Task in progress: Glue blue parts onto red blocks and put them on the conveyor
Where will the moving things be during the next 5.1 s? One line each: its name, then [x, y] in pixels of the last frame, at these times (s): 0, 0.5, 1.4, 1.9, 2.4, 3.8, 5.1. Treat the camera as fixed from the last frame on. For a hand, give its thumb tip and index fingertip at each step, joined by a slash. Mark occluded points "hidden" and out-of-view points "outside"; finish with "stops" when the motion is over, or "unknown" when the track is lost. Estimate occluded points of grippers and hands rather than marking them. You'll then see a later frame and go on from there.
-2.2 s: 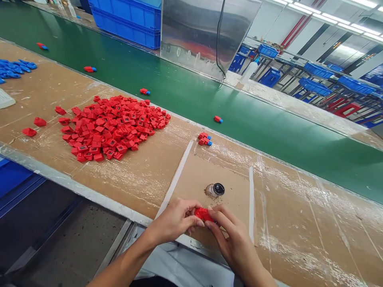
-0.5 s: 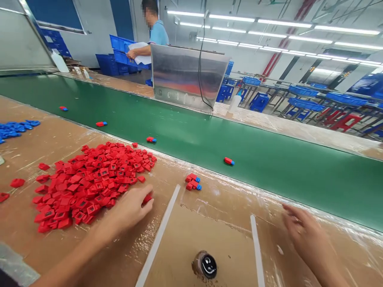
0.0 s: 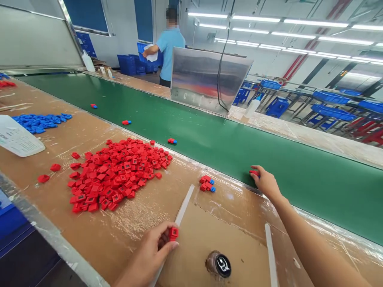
red and blue toy part: [254, 172] outside outside outside outside outside hidden
red plastic block: [174, 234] [197, 278] outside outside outside outside hidden
left hand: [176, 241]/[179, 235] outside/[203, 283] outside outside outside outside [209, 283]/[201, 268]
right hand: [253, 173]/[250, 169] [259, 278]/[249, 255] outside/[230, 279] [246, 285]/[235, 270] [255, 280]/[244, 258] outside unknown

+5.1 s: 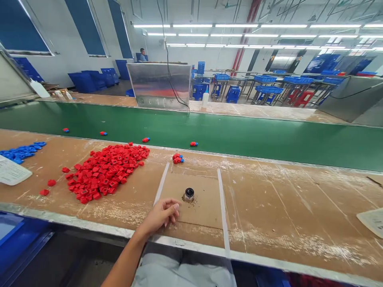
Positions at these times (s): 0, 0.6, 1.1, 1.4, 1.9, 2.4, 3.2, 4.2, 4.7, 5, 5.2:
red and blue toy part: [194, 143] [194, 143] [208, 151] [216, 161] [208, 197] [204, 199] [204, 199] [195, 208] [192, 213] stops
red plastic block: hidden [147, 165] [153, 187] [158, 189] [177, 201] [179, 204] [178, 202] [178, 206] [178, 209] stops
left hand: [178, 199]/[178, 201] [147, 161]/[146, 166] [153, 185]/[156, 183] [162, 190]/[164, 188] [181, 205]/[183, 200] [182, 208]/[184, 203] [181, 206]/[183, 204] [180, 210]/[186, 209] [180, 213]/[183, 215] [179, 215]/[182, 218] [179, 216]/[182, 219]
right hand: [306, 263]/[307, 242] [244, 164]/[243, 163] [202, 147]/[205, 149] [207, 156]/[211, 157] [199, 193]/[197, 190] [193, 196]/[191, 193] [193, 197]/[192, 194] [182, 203]/[181, 199] [182, 208]/[178, 206] [183, 210]/[177, 210] [182, 210]/[178, 210]

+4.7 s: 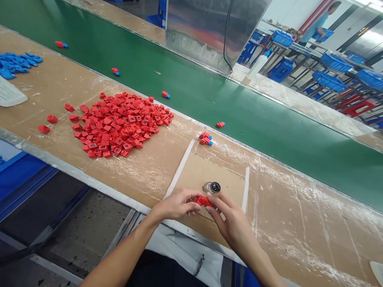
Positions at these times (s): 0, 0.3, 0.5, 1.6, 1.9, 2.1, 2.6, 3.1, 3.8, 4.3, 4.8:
red and blue toy part: [220, 124] [220, 124] [220, 124] [220, 124] [220, 124] [220, 124] [295, 137] [269, 210] [231, 204] [223, 202] [219, 207]
red plastic block: hidden hidden hidden hidden [121, 157] [121, 160] [163, 178] [201, 194] [199, 197] [199, 197] [200, 201]
left hand: [203, 207]/[205, 210] [200, 208]/[203, 211] [200, 209]/[202, 212] [127, 148]/[119, 148] [128, 154]/[119, 158] [129, 159]/[127, 158] [169, 181]/[166, 179] [207, 202]/[204, 196] [204, 206]/[202, 200] [204, 205]/[202, 200] [204, 209]/[204, 201]

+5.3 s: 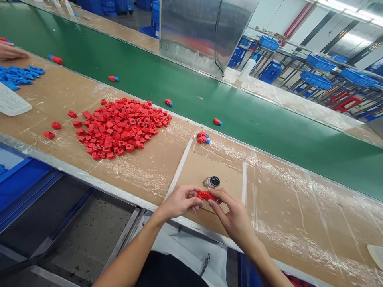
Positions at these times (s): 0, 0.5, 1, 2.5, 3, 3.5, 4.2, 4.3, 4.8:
red and blue toy part: [218, 122] [218, 122] [218, 122] [218, 122] [218, 122] [266, 135] [275, 198] [267, 195] [231, 183]
red plastic block: hidden hidden hidden [132, 141] [135, 140] [163, 161] [174, 172] [175, 174] [185, 185]
left hand: [204, 201]/[206, 198] [203, 202]/[205, 204] [204, 201]/[204, 200] [138, 143]/[133, 140] [140, 141]/[132, 140] [161, 164]/[163, 161] [151, 173]/[151, 171] [154, 175]/[154, 177] [192, 189]/[188, 185]

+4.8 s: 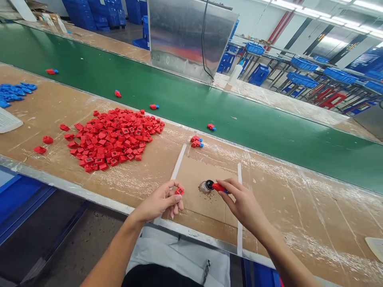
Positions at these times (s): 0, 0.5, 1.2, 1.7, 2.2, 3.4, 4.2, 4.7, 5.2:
red and blue toy part: [220, 188] [214, 188] [219, 184] [210, 204] [206, 210] hidden hidden hidden hidden
red and blue toy part: [211, 127] [211, 127] [211, 127] [211, 127] [211, 127] [211, 127] [252, 163] [218, 197] [205, 193]
red plastic block: [180, 191] [196, 197] [203, 201] [203, 205] [200, 209] hidden hidden hidden hidden
red plastic block: hidden hidden hidden hidden hidden hidden [177, 178] [194, 196] [195, 197]
left hand: [186, 195]/[183, 192] [202, 205]/[198, 199] [208, 209]/[205, 202] [207, 213]/[207, 207] [203, 215]/[206, 215] [140, 152]/[137, 157] [182, 182]/[180, 180] [199, 203]/[197, 197] [201, 205]/[198, 201]
right hand: [220, 189]/[214, 182] [215, 190]/[210, 188] [221, 188]/[218, 182] [213, 209]/[207, 201] [210, 214]/[202, 212] unknown

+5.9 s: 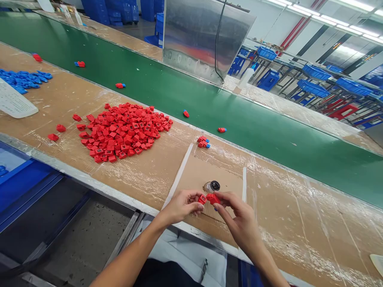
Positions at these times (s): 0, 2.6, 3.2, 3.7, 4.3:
red and blue toy part: [222, 130] [222, 130] [269, 139] [304, 186] [236, 190]
red plastic block: hidden [141, 155] [143, 170] [176, 189] [191, 187]
left hand: [207, 207]/[208, 203] [145, 153]/[138, 157] [155, 168]/[144, 172] [184, 181]/[177, 191] [197, 191]/[194, 193]
right hand: [217, 203]/[214, 195] [292, 176]/[282, 169] [258, 140]/[258, 142] [280, 184]/[268, 180] [231, 191]/[225, 184]

